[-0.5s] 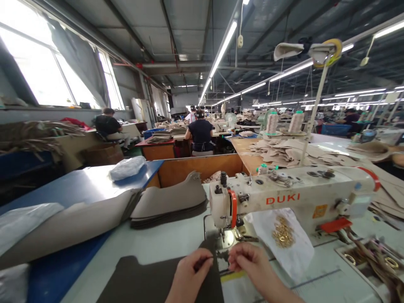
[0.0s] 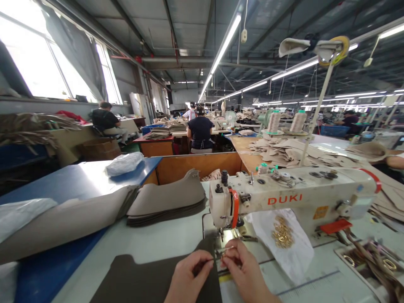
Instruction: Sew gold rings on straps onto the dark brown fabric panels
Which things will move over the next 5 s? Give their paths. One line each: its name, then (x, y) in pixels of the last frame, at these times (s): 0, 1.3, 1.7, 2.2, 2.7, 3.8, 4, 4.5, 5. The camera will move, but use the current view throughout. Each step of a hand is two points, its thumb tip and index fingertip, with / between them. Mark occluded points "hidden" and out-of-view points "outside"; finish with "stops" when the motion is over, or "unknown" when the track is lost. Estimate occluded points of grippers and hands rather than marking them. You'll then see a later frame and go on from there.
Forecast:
gold metal ring: (222, 251) (213, 261) (215, 259) (212, 269) (213, 270) (215, 263) (211, 262) hidden hidden
short dark brown strap: (215, 256) (213, 258) (213, 260) (213, 267) (214, 269) (217, 263) (216, 261) (214, 261) (216, 257)
left hand: (210, 264)/(213, 268) (217, 266)/(211, 259) (214, 261)/(214, 258) (211, 274)/(207, 274) (211, 273)/(205, 272) (210, 263)/(208, 262) (203, 264)/(205, 251) (209, 266)/(213, 263) (213, 257)/(217, 266)
right hand: (223, 259)/(223, 252) (215, 263)/(214, 264) (214, 260)/(216, 259) (210, 282)/(214, 267) (219, 270)/(218, 275) (221, 268)/(219, 273) (222, 264)/(220, 266) (220, 262)/(218, 267) (220, 257)/(216, 263)

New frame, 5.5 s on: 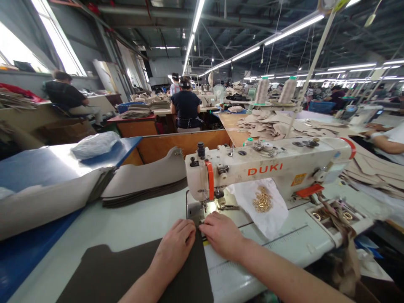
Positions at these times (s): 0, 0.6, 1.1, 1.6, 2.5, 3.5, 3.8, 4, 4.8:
dark brown fabric panel: (138, 273) (138, 273) (138, 273) (138, 273) (141, 268) (167, 226) (167, 224) (167, 223) (162, 236)
left hand: (193, 228)/(197, 233) (195, 228)/(198, 234) (194, 228)/(198, 234) (196, 227)/(200, 233) (194, 228)/(200, 230) (204, 211)/(208, 213) (203, 209)/(206, 211) (203, 208)/(207, 210) (198, 216)/(206, 212)
right hand: (204, 232)/(204, 235) (216, 252)/(212, 249) (199, 255)/(198, 250) (199, 255)/(196, 253) (200, 242)/(197, 239) (210, 224)/(209, 224) (210, 221)/(209, 223) (211, 220)/(209, 223) (208, 229)/(207, 228)

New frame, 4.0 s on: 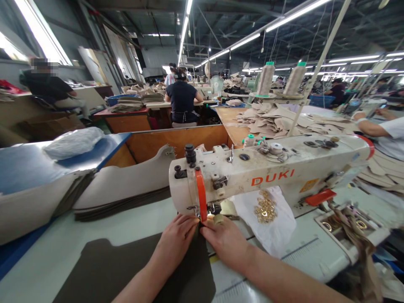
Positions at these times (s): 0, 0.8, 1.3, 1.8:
left hand: (196, 223)/(201, 223) (190, 231)/(200, 225) (188, 234)/(199, 225) (189, 230)/(199, 222)
right hand: (206, 235)/(204, 237) (202, 247)/(201, 245) (202, 247)/(201, 247) (202, 242)/(201, 242)

